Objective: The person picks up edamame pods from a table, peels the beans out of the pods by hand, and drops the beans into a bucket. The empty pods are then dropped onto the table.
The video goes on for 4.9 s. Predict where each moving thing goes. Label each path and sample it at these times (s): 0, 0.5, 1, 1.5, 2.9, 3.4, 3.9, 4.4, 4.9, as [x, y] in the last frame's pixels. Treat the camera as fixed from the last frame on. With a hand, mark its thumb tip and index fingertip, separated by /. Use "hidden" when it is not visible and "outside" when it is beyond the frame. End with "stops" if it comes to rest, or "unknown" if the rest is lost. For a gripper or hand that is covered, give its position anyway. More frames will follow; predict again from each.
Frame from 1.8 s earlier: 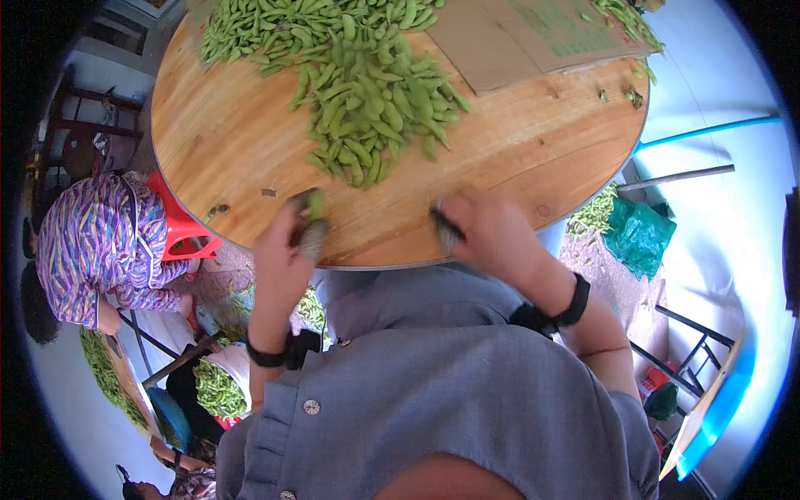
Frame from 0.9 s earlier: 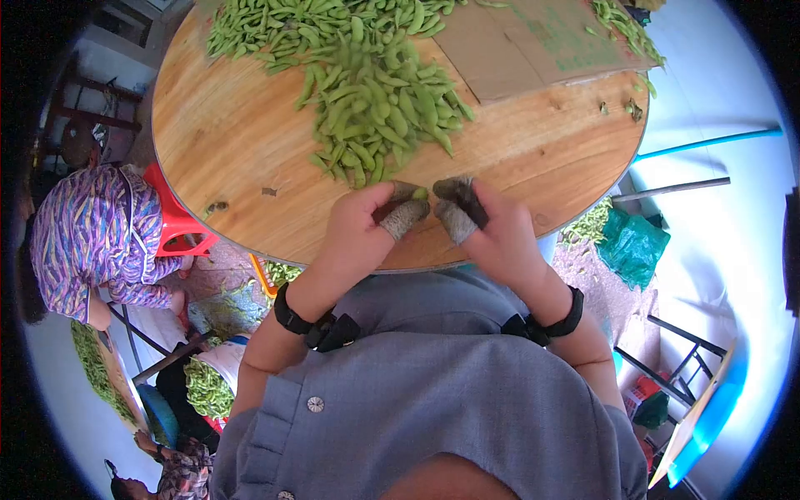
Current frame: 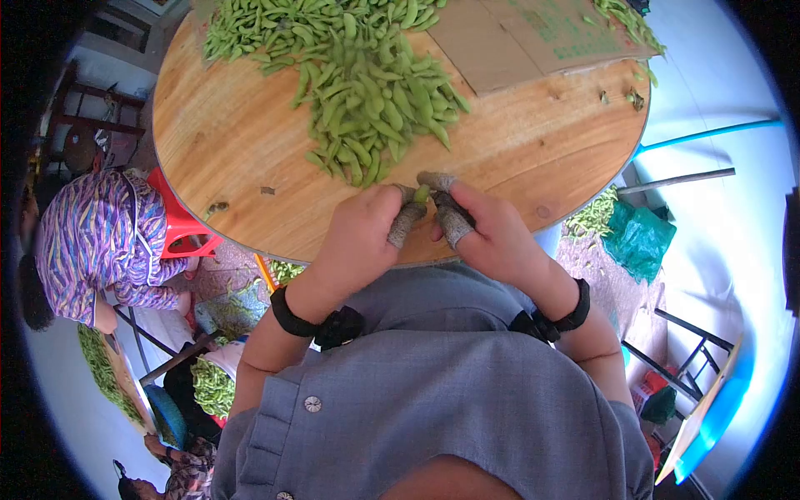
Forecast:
small black knife: [452, 207] [453, 218] [456, 206] [451, 221] [445, 199] [456, 232] [454, 218] [464, 202] [460, 205]
green edamame pod: [421, 196] [426, 209] [423, 231] [423, 231] hidden hidden hidden hidden hidden
green edamame pod: [439, 134] [439, 134] [439, 134] [439, 134] [416, 186] [412, 217] [416, 197] [417, 211] [423, 201]
left hand: [408, 215]/[407, 201] [405, 213]/[420, 213] [404, 224]/[426, 233] [398, 231]/[412, 238] [409, 212]/[414, 200] [395, 234]/[410, 234] [410, 213]/[402, 201] [401, 226]/[408, 213] [400, 226]/[408, 220]
right hand: [451, 214]/[429, 189] [448, 232]/[422, 209] [434, 226]/[430, 220] [433, 247]/[434, 220] [451, 222]/[431, 195] [447, 231]/[415, 218] [442, 226]/[418, 206] [440, 209]/[439, 190] [439, 217]/[444, 218]

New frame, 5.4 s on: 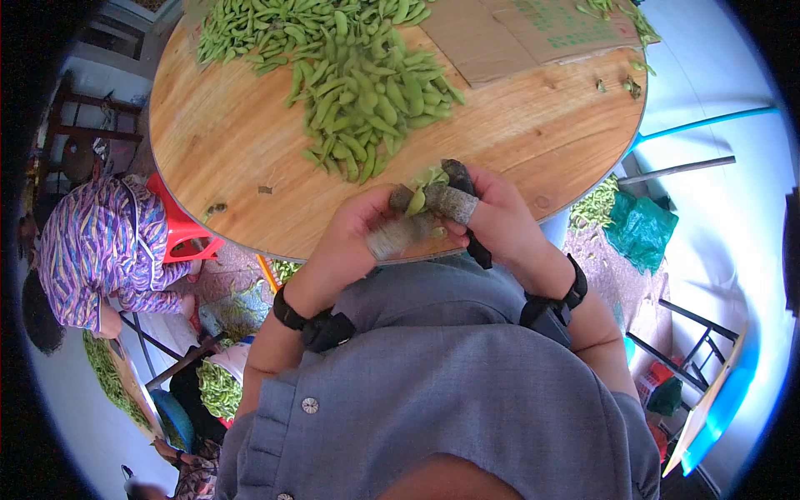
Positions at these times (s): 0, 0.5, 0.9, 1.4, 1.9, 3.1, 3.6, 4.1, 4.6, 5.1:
small black knife: [468, 215] [454, 207] [430, 249] [426, 104] [470, 196] [457, 211] [439, 224] [481, 114] [452, 198] [451, 190]
green edamame pod: [421, 194] [420, 202] [316, 227] hidden hidden hidden hidden hidden hidden hidden
green edamame pod: hidden hidden hidden [413, 119] [439, 206] [422, 220] [402, 227] hidden hidden hidden
green edamame pod: hidden [454, 92] [454, 92] [454, 92] [454, 92] [454, 92] [454, 92] [458, 109] [417, 177] [419, 179]
left hand: [417, 209]/[430, 205] [405, 224]/[405, 206] [309, 248]/[302, 239] [291, 229]/[284, 216] [414, 216]/[419, 222] [399, 217]/[423, 215] [390, 239]/[389, 233] [302, 246]/[291, 229] [408, 207]/[415, 202] [413, 205]/[424, 196]
right hand: [434, 196]/[427, 193] [431, 215]/[440, 191] [436, 255]/[432, 237] [415, 123]/[436, 110] [445, 215]/[444, 195] [437, 227]/[424, 216] [442, 240]/[442, 220] [474, 124]/[479, 105] [454, 219]/[439, 204] [453, 203]/[429, 191]

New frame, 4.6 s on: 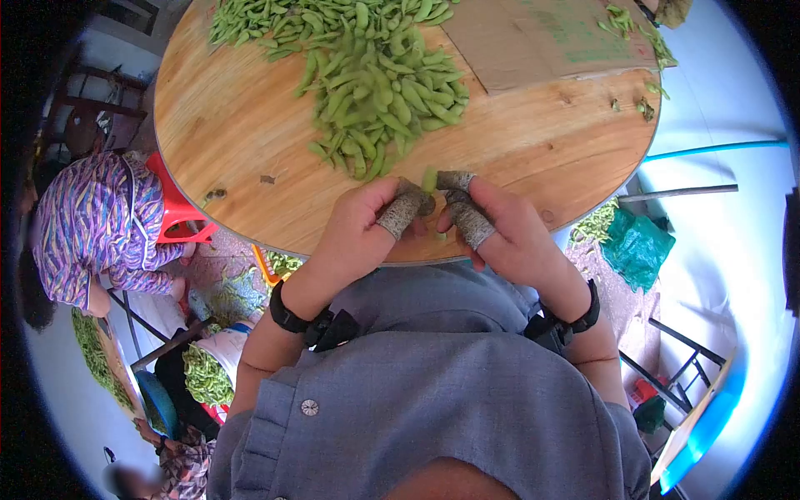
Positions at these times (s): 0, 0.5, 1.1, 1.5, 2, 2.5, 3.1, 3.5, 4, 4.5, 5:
small black knife: [462, 206] [462, 199] [476, 239] [470, 220] [467, 199] [470, 200] [458, 204] [435, 249] [468, 136] [485, 203] [468, 185]
green edamame pod: [429, 182] [431, 184] [433, 202] [436, 195] [424, 190] [431, 205] [429, 233] [318, 239] hidden hidden hidden
green edamame pod: hidden hidden hidden hidden hidden hidden hidden [436, 125] [439, 123] [424, 178] [407, 166]
left hand: [416, 212]/[423, 207] [421, 210]/[433, 202] [407, 205]/[429, 219] [409, 199]/[434, 223] [421, 213]/[424, 204] [418, 223]/[424, 233] [405, 210]/[411, 216] [292, 236]/[301, 229] [260, 242]/[249, 226] [411, 196]/[418, 195] [397, 191]/[406, 186]
right hand: [463, 228]/[448, 212] [463, 212]/[439, 198] [458, 211]/[425, 195] [449, 207]/[429, 194] [440, 207]/[434, 198] [435, 207]/[428, 205] [437, 223]/[438, 216] [436, 256]/[435, 238] [465, 139]/[477, 125] [464, 188]/[458, 162] [466, 198]/[464, 172]

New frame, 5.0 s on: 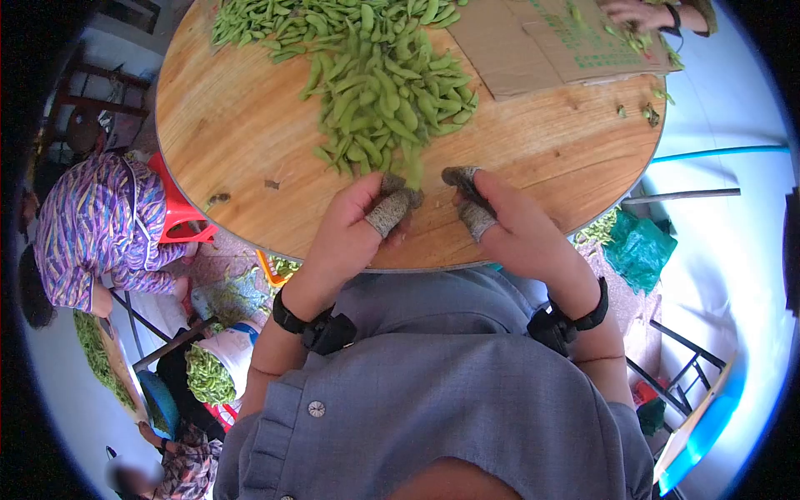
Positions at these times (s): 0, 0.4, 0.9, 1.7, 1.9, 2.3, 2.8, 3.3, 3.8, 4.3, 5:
small black knife: [475, 195] [460, 202] [473, 234] [467, 200] [462, 214] [449, 215] [448, 218] [421, 212] [409, 233] [417, 153] [426, 208]
green edamame pod: [414, 175] [421, 184] [431, 210] [435, 214] [421, 223] [413, 224] [426, 230] [400, 217] [376, 236] hidden hidden
green edamame pod: hidden hidden hidden hidden hidden hidden hidden hidden hidden [401, 158] [394, 193]
left hand: [404, 200]/[413, 195] [413, 209]/[417, 201] [418, 223]/[422, 225] [427, 240]/[433, 225] [397, 247]/[406, 239] [409, 246]/[411, 234] [411, 253]/[417, 242] [380, 246]/[378, 231] [349, 248]/[355, 232] [266, 275]/[263, 255] [386, 218]/[397, 210]
right hand: [473, 209]/[471, 182] [468, 226]/[444, 195] [471, 235]/[434, 207] [456, 210]/[453, 190] [451, 230]/[456, 211] [438, 224]/[444, 203] [436, 244]/[450, 217] [415, 223]/[411, 196] [419, 239]/[410, 215] [416, 173]/[433, 154] [428, 229]/[412, 193]

